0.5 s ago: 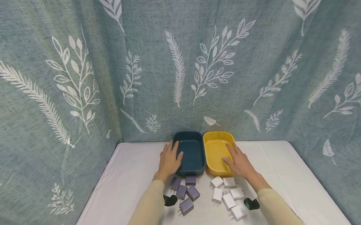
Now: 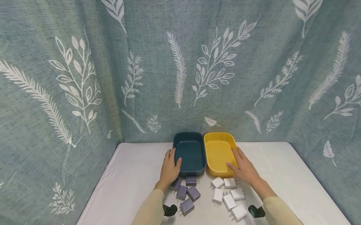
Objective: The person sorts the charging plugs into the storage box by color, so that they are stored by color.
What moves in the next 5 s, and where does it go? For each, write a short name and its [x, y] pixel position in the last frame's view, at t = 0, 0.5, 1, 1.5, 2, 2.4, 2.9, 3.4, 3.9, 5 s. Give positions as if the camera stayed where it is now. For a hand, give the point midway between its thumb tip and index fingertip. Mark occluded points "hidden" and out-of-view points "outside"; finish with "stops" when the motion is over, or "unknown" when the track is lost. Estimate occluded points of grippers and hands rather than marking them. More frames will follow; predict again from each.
white charging plug: [230, 183] [230, 183] [230, 183] [230, 183] [230, 183] [230, 183] [229, 185] [233, 183] [237, 182] [239, 182]
left hand: [171, 151] [169, 154] [168, 157] stops
right hand: [221, 154] [227, 158] [229, 162] [233, 167] [228, 176] [225, 179] [224, 180] [226, 178] [231, 177] [233, 177]

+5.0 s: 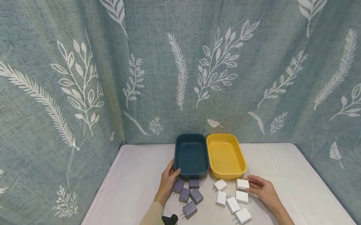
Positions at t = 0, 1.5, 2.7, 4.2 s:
white charging plug: [243, 184] [230, 169] [222, 159] [227, 170]
right hand: [237, 179] [226, 166] [218, 156] [223, 163]

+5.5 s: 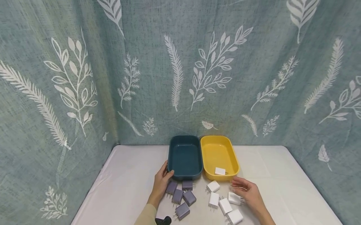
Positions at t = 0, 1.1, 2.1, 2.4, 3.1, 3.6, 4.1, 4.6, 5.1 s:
white charging plug: [234, 198] [234, 198] [234, 198] [234, 196] [234, 191] [233, 184] [232, 177] [230, 169] [230, 163]
right hand: [224, 181] [228, 189] [229, 192] [230, 189] [230, 184] [230, 178] [230, 171] [227, 164] [228, 157]

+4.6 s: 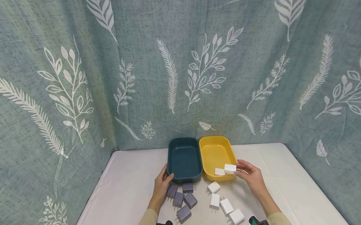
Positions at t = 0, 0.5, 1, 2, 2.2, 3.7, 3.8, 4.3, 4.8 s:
white charging plug: [230, 169] [230, 162] [229, 159] [226, 154] [227, 162] [223, 156] stops
right hand: [227, 164] [228, 157] [226, 155] [224, 150] [226, 149] [224, 157] [224, 158] [222, 162] [221, 166]

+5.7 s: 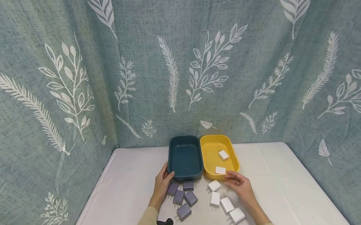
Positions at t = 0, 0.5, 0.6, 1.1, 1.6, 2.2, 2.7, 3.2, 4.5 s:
right hand: [217, 176] [211, 180] [210, 181] [210, 183] [209, 183] [205, 182] [206, 183] [208, 184] [216, 182]

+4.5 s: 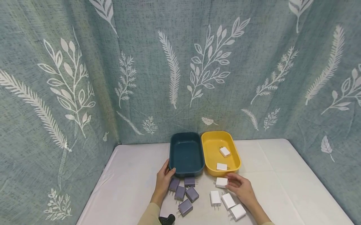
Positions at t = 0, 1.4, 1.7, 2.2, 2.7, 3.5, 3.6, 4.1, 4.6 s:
white charging plug: [222, 182] [222, 183] [222, 182] [223, 182] [222, 180] [222, 173] [222, 172] [228, 165] [230, 159]
right hand: [217, 178] [218, 179] [218, 178] [219, 177] [218, 176] [218, 169] [218, 168] [223, 162] [225, 157]

